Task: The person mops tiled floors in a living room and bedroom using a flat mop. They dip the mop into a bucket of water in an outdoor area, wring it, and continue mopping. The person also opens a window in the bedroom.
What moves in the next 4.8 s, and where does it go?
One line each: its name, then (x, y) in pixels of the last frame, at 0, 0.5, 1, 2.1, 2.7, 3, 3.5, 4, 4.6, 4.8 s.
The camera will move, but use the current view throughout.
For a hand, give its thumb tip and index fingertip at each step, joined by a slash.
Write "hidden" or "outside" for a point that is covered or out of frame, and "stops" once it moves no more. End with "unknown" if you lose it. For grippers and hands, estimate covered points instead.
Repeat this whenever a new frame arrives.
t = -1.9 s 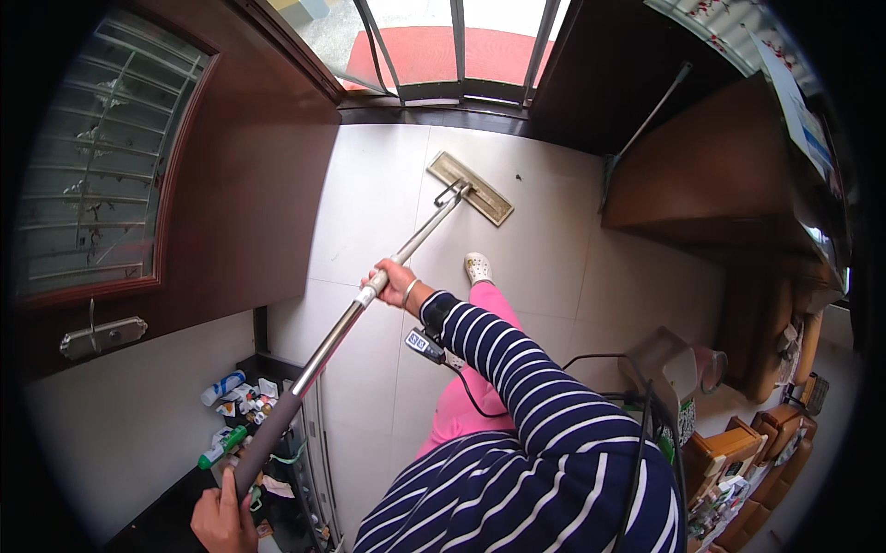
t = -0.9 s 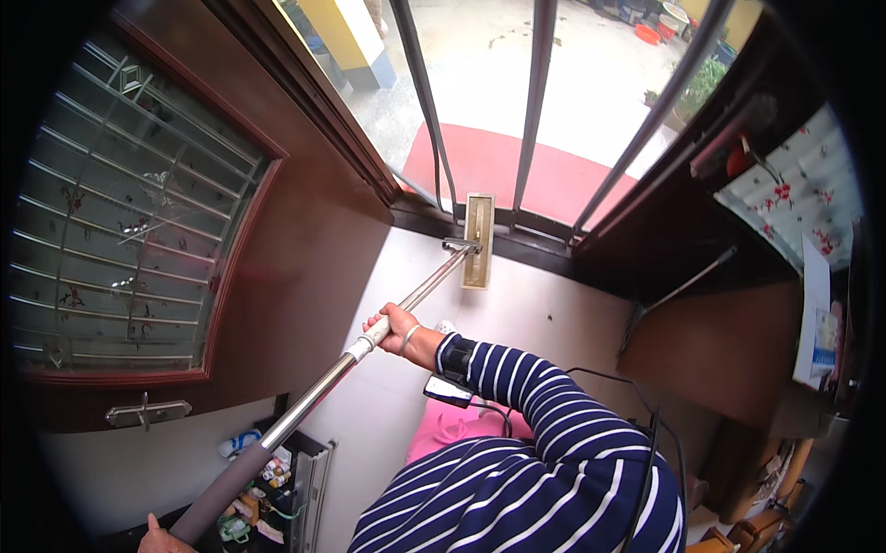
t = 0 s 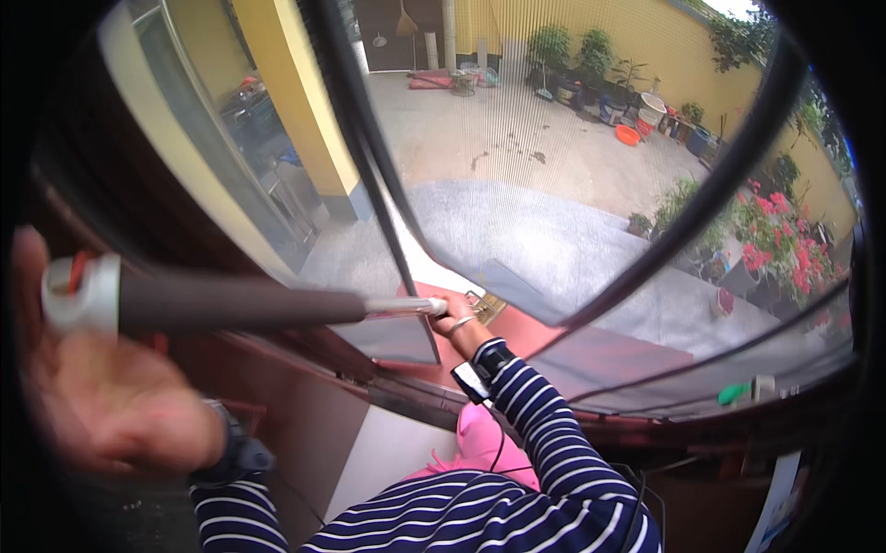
flat mop with metal handle: (415, 306) (596, 163) (626, 178) (653, 155) (651, 131) (643, 124) (611, 98) (626, 112) (642, 113) (646, 113)
gray mesh door curtain panel: (284, 194) (229, 261) (330, 271) hidden hidden hidden hidden hidden hidden hidden
gray mesh door curtain panel: (609, 221) (710, 199) (723, 302) (736, 290) (736, 290) (736, 290) hidden hidden hidden hidden
left hand: (110, 412)/(33, 284) (415, 56)/(418, 42) (346, 119)/(350, 114) (480, 139)/(477, 140) (546, 116)/(545, 116) (596, 93)/(597, 90) (609, 79)/(610, 75) (608, 97)/(604, 94) (622, 106)/(616, 104) (626, 105)/(621, 106)
right hand: (436, 289)/(436, 290) (577, 151)/(577, 153) (617, 165)/(613, 169) (646, 151)/(646, 153) (644, 127)/(643, 128) (638, 121)/(637, 121) (611, 112)/(610, 112) (627, 117)/(627, 119) (645, 115)/(644, 116) (648, 114)/(647, 116)

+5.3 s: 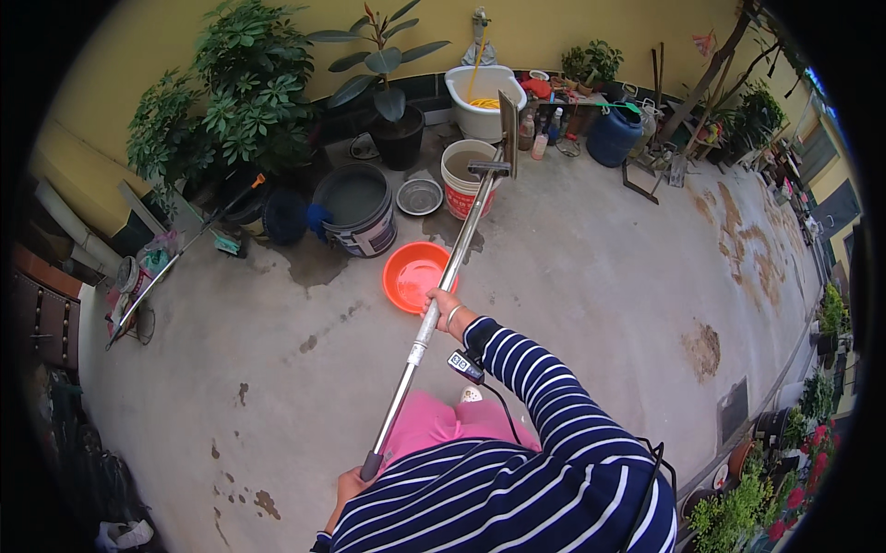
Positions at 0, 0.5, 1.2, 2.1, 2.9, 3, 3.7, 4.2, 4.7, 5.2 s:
flat mop with metal handle: (424, 335) (406, 331) (395, 336) (386, 178) (433, 123) (433, 121) (445, 92) stops
left hand: (379, 473)/(372, 475) (353, 465)/(359, 471) (333, 469)/(328, 473) (295, 204)/(289, 183) (385, 44)/(375, 58) (400, 38)/(388, 52) (410, 2)/(406, 14) (416, 4)/(413, 15) stops
right hand: (425, 293)/(427, 295) (402, 307)/(402, 310) (396, 317)/(395, 324) (399, 187)/(397, 193) (434, 155)/(433, 160) (431, 154)/(433, 157) (433, 135)/(436, 136) stops

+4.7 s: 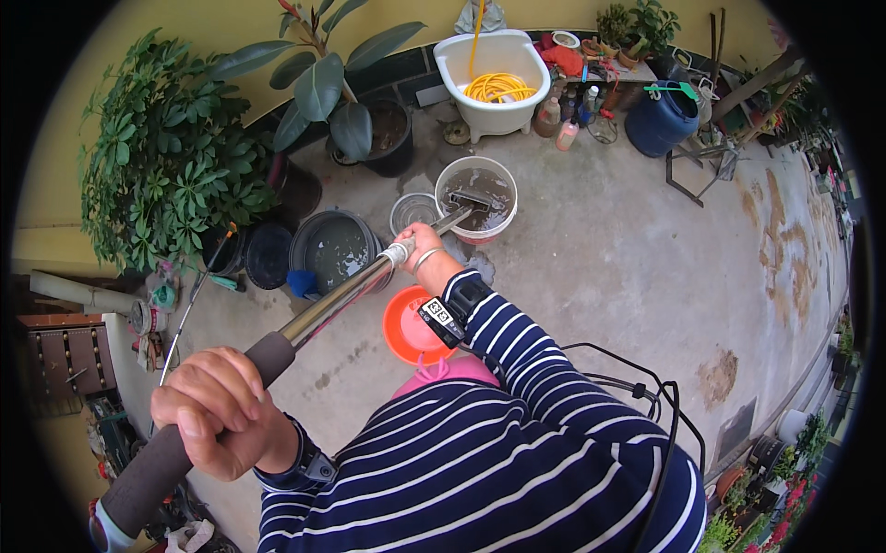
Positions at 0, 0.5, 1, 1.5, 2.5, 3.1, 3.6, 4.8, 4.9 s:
flat mop with metal handle: (388, 260) (389, 263) (386, 265) (386, 262) (403, 269) (383, 256) (389, 264) stops
left hand: (186, 417)/(209, 425) (180, 402)/(204, 411) (179, 400)/(203, 412) (177, 394)/(203, 411) (337, 261)/(334, 289) (287, 272)/(299, 302) (287, 269)/(300, 300) (293, 282)/(306, 312) (295, 275)/(310, 303)
right hand: (405, 225)/(410, 232) (405, 228)/(410, 234) (404, 231)/(409, 236) (404, 230)/(409, 234) (449, 222)/(451, 223) (402, 241)/(405, 244) (435, 228)/(437, 229) (426, 236)/(428, 238) (437, 230)/(440, 233)

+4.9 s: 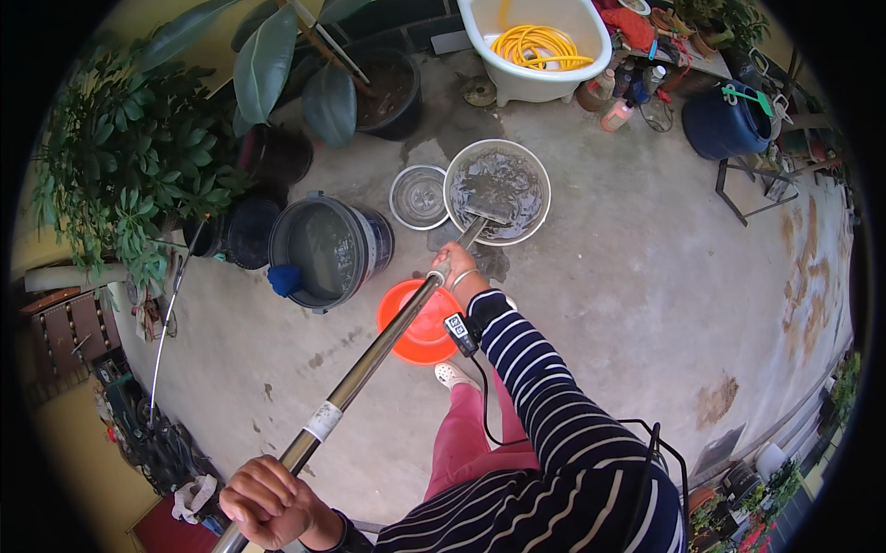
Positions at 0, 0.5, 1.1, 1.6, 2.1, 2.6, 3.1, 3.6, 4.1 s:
flat mop with metal handle: (368, 362) (366, 376) (345, 411) (330, 453) (343, 418) (326, 458) (329, 477) (333, 479) (314, 506)
left hand: (238, 508)/(265, 516) (217, 539)/(252, 550) (250, 552)/(272, 549) outside (250, 546)/(273, 547) unknown
right hand: (441, 245)/(445, 250) (453, 232)/(457, 235) (384, 301)/(388, 309) (420, 264)/(426, 270) (377, 315)/(380, 319) (428, 261)/(432, 266) (445, 256)/(449, 260) (417, 288)/(421, 293) (383, 320)/(388, 326)

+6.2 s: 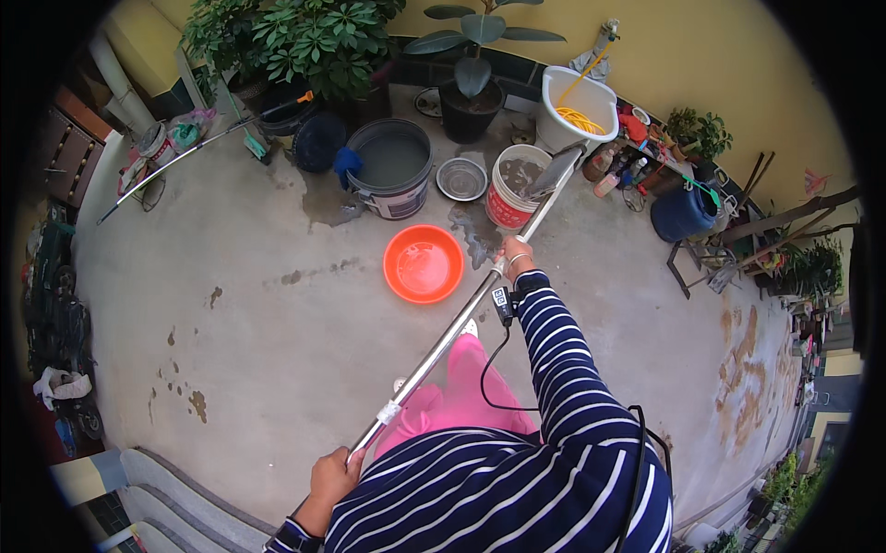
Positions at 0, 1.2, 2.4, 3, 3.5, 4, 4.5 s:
flat mop with metal handle: (436, 354) (459, 391) (471, 351) (459, 398) (461, 384) (384, 442) (281, 461)
left hand: (363, 449)/(349, 462) (379, 507)/(366, 521) (418, 460)/(399, 473) (377, 527)/(362, 537) (406, 453)/(385, 460) (338, 491)/(319, 492) (262, 517)/(256, 523)
right hand: (502, 242)/(503, 243) (527, 260)/(527, 261) (488, 291)/(490, 294) (524, 262)/(526, 264) (486, 331)/(485, 337) (435, 387)/(438, 392) (302, 393)/(304, 395)

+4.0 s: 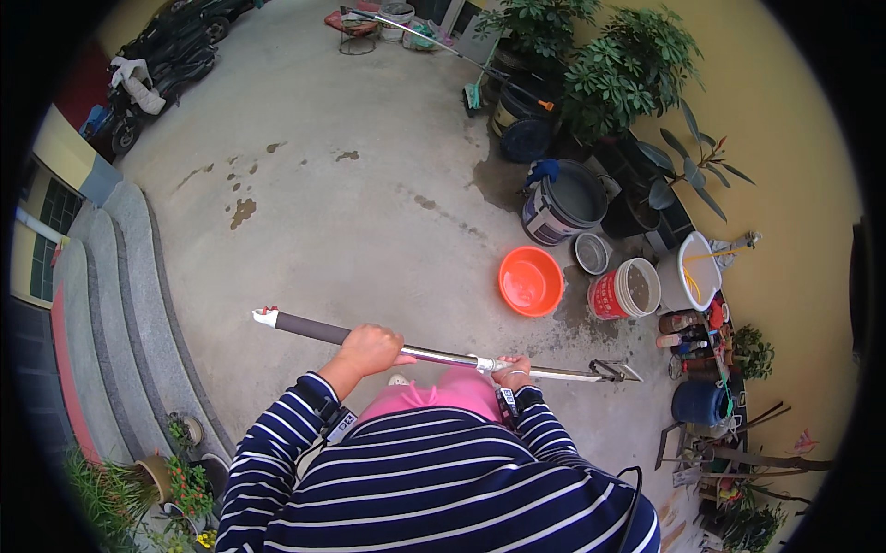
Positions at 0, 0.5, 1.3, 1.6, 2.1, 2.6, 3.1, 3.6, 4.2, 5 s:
flat mop with metal handle: (464, 359) (359, 299) (197, 275) (159, 274) (116, 260) (90, 266) (62, 280) (40, 293) hidden hidden
left hand: (414, 361)/(386, 350) (292, 325)/(268, 326) (165, 321)/(161, 346) (130, 312)/(128, 333) (91, 293)/(89, 311) (76, 304)/(75, 319) (49, 318)/(49, 333) unknown
right hand: (513, 357)/(515, 361) (419, 271)/(422, 274) (221, 248)/(222, 246) (186, 244)/(185, 242) (138, 232)/(138, 236) (104, 238)/(105, 238) (77, 241)/(76, 239) (58, 258)/(56, 255) (35, 295)/(33, 294) unknown

